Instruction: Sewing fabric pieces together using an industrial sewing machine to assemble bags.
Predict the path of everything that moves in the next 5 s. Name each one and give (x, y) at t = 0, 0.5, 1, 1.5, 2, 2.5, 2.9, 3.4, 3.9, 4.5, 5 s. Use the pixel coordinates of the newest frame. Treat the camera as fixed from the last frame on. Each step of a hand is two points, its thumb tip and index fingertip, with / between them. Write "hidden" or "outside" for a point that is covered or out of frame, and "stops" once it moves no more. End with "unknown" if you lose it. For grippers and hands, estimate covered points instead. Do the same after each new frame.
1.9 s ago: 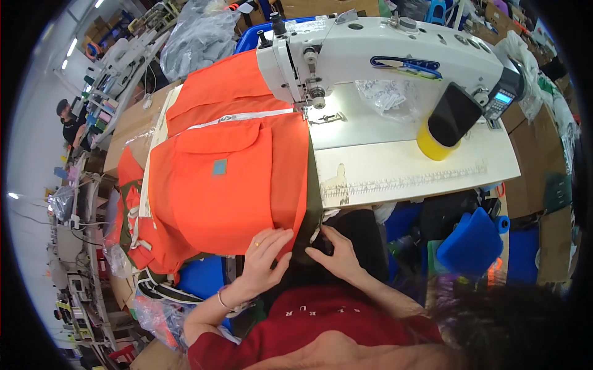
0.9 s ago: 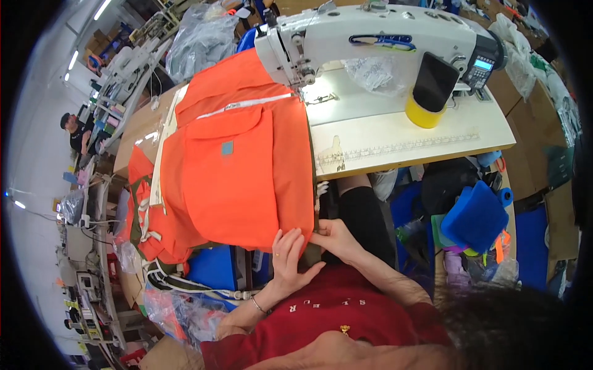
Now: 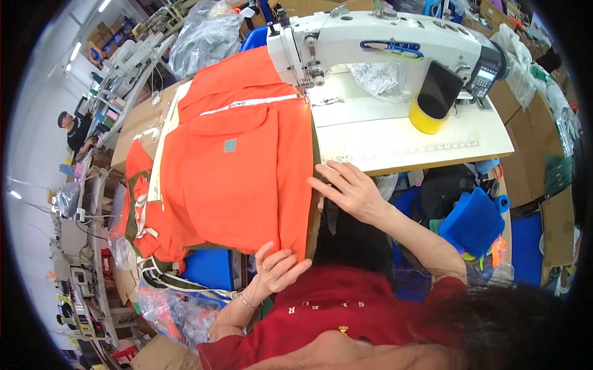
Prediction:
orange bag panel with olive lining: (244, 145) (240, 139) (239, 140) (235, 143) (242, 137) (241, 140) (243, 135) (247, 117) (239, 114) (246, 109) (246, 107)
left hand: (298, 263)/(309, 261) (192, 197)/(191, 180) (311, 249)/(320, 240) (254, 303)/(262, 301) (301, 154)/(308, 138) (304, 161)/(312, 145) (307, 149)/(314, 136) (269, 121)/(272, 107) (208, 116)/(206, 99) (295, 150)/(307, 135) (300, 141)/(309, 131)
right hand: (333, 192)/(315, 178) (300, 180)/(289, 165) (292, 160)/(283, 144) (302, 196)/(291, 180) (312, 196)/(299, 179) (324, 195)/(311, 183) (326, 189)/(317, 175) (323, 168)/(313, 158) (310, 169)/(299, 157) (320, 166)/(307, 155) (320, 160)/(312, 150)

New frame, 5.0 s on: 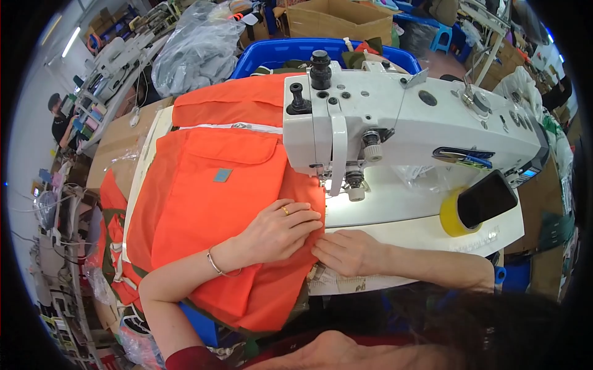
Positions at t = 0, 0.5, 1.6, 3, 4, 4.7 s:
orange bag panel with olive lining: (236, 179) (238, 164) (241, 165) (240, 158) (244, 146) (243, 149)
left hand: (304, 234)/(319, 223) (306, 202)/(315, 195) (279, 287)/(296, 277) (317, 233)/(324, 213) (301, 270)/(302, 254) (298, 281)/(303, 273)
right hand: (328, 260)/(320, 249) (326, 226)/(320, 217) (262, 278)/(256, 266) (336, 257)/(329, 248) (333, 264)/(322, 252) (330, 271)/(321, 261)

